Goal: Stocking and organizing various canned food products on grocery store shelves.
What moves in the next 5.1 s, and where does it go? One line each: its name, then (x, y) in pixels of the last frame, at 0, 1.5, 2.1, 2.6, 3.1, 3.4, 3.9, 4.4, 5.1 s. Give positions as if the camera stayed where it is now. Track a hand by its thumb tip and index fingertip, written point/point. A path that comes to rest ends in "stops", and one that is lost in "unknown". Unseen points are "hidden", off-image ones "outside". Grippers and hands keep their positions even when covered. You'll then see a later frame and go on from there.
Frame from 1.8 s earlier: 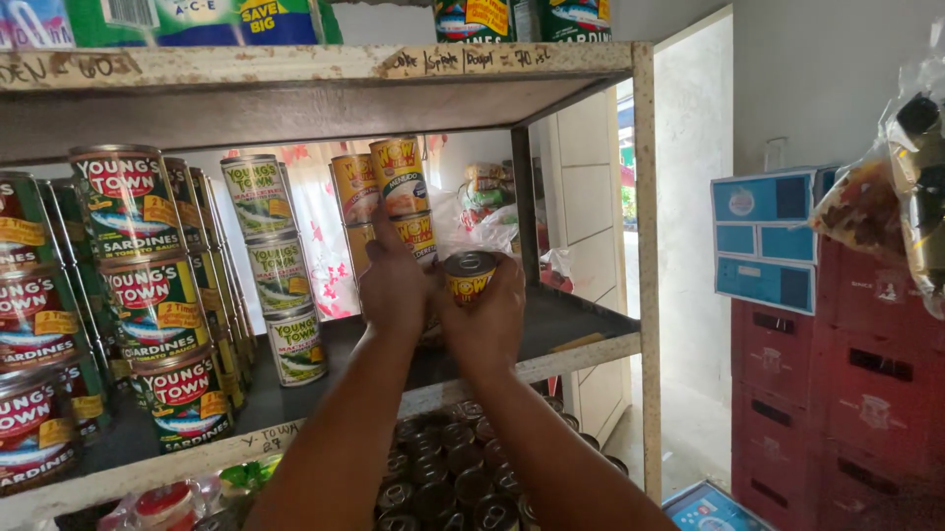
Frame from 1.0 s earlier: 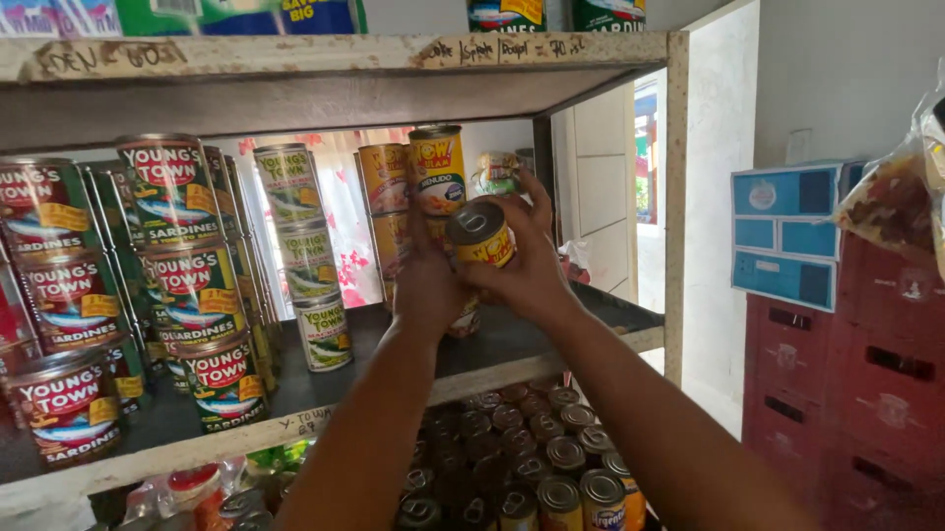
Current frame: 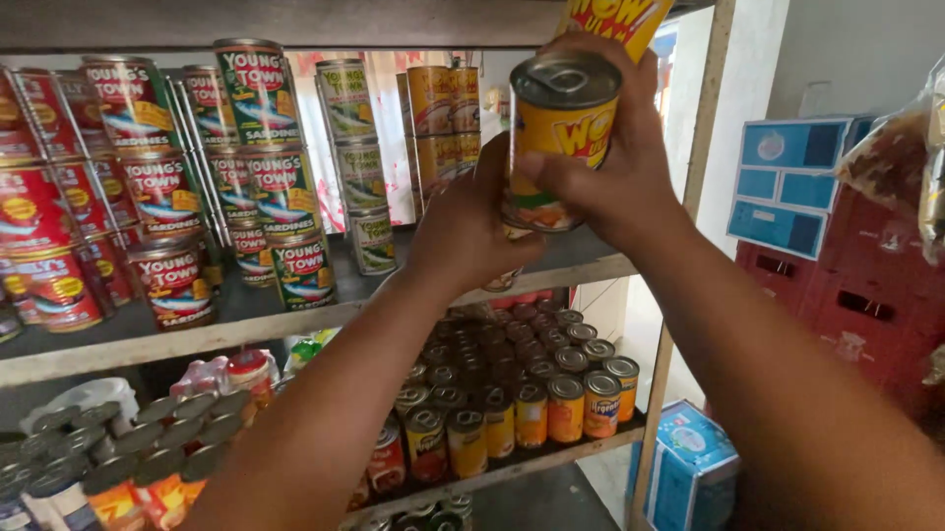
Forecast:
yellow Wow Ulam can: (561, 140) outside outside outside outside hidden hidden hidden hidden
yellow Wow Ulam can: (613, 24) outside outside outside outside stops
left hand: (544, 244)/(514, 146) outside outside outside outside outside outside outside outside
right hand: (536, 169)/(557, 74) outside outside outside outside outside outside outside outside

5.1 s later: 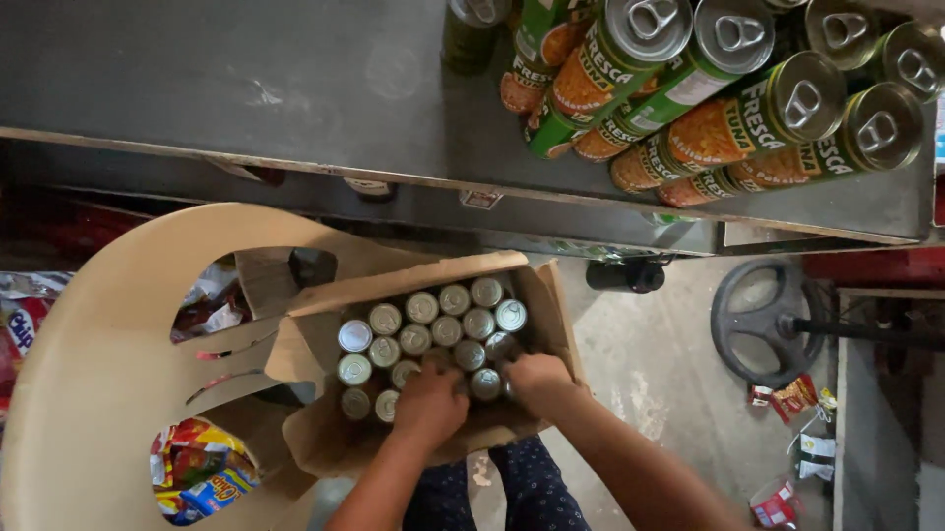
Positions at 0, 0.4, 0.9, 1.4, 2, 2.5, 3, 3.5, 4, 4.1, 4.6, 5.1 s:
yellow Wow Ulam can: (439, 364) (502, 361) (539, 347) (531, 303) (542, 273) stops
left hand: (462, 402)/(457, 377) (506, 384)/(496, 345) (550, 365)/(543, 327) (547, 320)/(529, 282) (527, 304)/(519, 295) (659, 292)/(683, 283) unknown
right hand: (517, 382)/(512, 375) (553, 331)/(549, 319) (570, 331)/(565, 322) (549, 341)/(553, 307) (534, 323)/(534, 294) (752, 349)/(724, 329) unknown

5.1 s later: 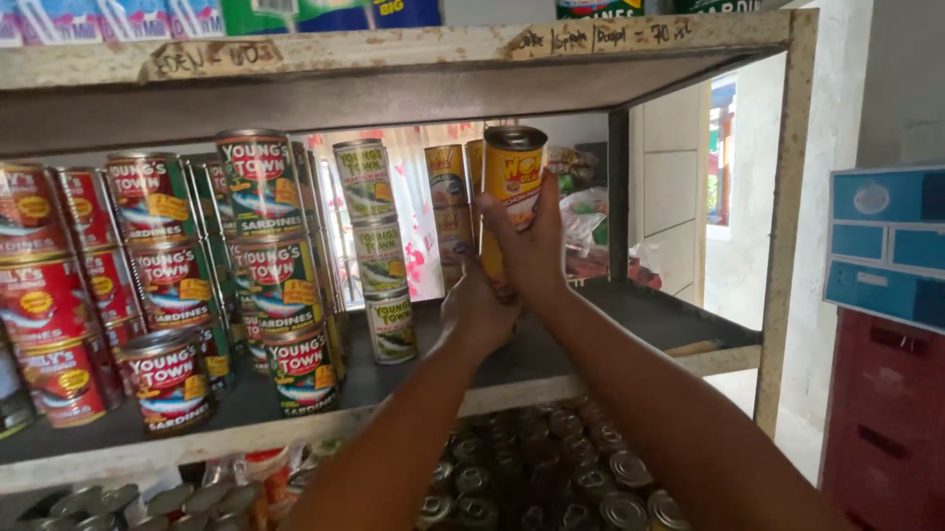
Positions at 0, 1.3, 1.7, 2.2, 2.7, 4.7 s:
stack of yellow Wow Ulam cans: (511, 221) outside outside outside outside hidden
left hand: (525, 298)/(474, 259) outside outside outside outside unknown
right hand: (481, 200)/(510, 175) outside outside outside outside outside

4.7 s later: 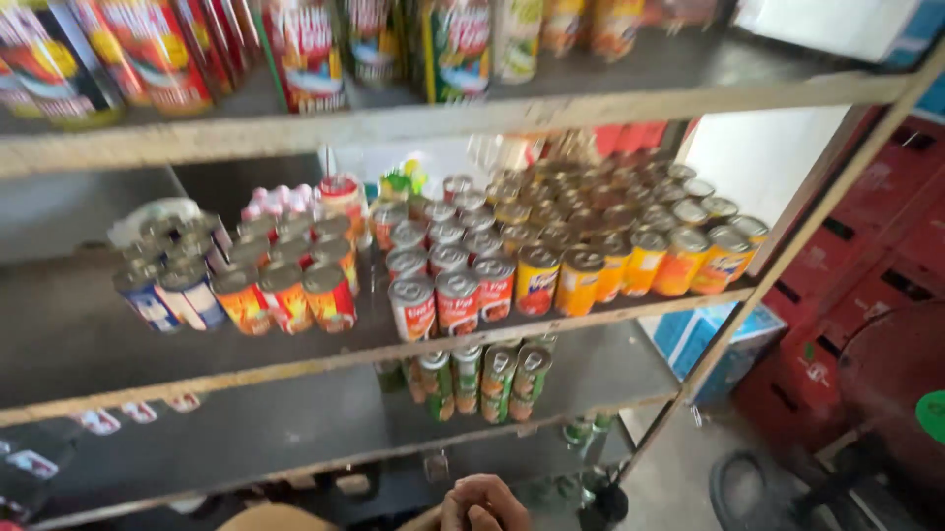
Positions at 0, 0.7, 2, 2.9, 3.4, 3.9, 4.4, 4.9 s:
stack of yellow Wow Ulam afritada cans: hidden outside outside outside outside outside (513, 441) outside
right hand: (477, 504)/(461, 486) (824, 29)/outside outside outside outside outside (514, 509)/(497, 417) outside

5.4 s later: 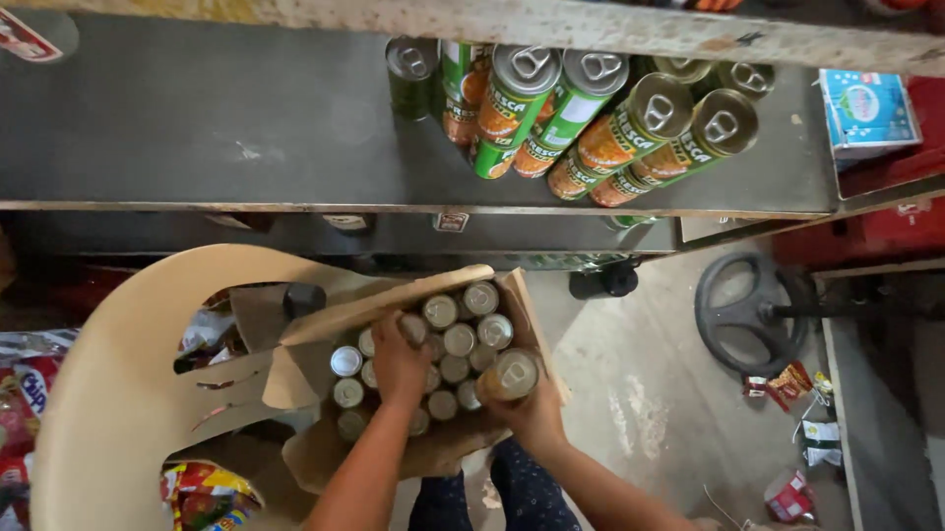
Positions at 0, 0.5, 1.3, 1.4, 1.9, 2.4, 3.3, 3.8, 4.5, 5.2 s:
stack of yellow Wow Ulam afritada cans: (508, 378) (488, 378) (472, 369) (473, 371) (473, 365) hidden hidden hidden hidden hidden
left hand: (429, 345)/(398, 311) (483, 406)/(462, 347) (476, 393)/(461, 352) (476, 391)/(460, 351) (476, 388)/(454, 346) unknown
right hand: (483, 392)/(507, 358) (483, 388)/(493, 356) (499, 380)/(494, 358) (497, 379)/(495, 361) (499, 384)/(496, 358) (518, 343)/(520, 332) unknown

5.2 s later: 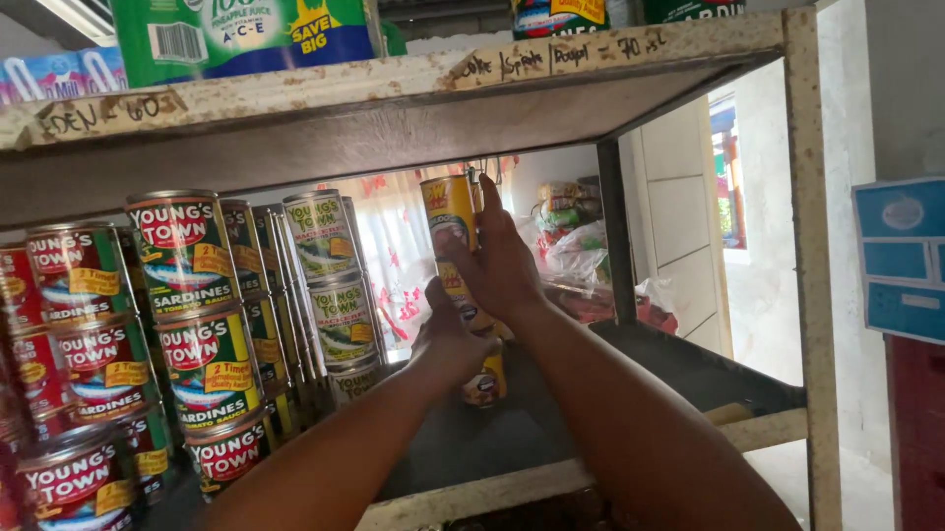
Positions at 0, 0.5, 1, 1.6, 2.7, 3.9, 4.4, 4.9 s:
stack of yellow Wow Ulam cans with blue badges: (462, 280) (473, 282) (451, 279) outside outside outside hidden hidden
left hand: (499, 341)/(439, 280) (516, 375)/(479, 335) (463, 425)/(405, 343) outside outside outside outside outside
right hand: (442, 235)/(491, 175) (450, 249)/(457, 230) (477, 165)/(470, 163) outside outside outside outside outside

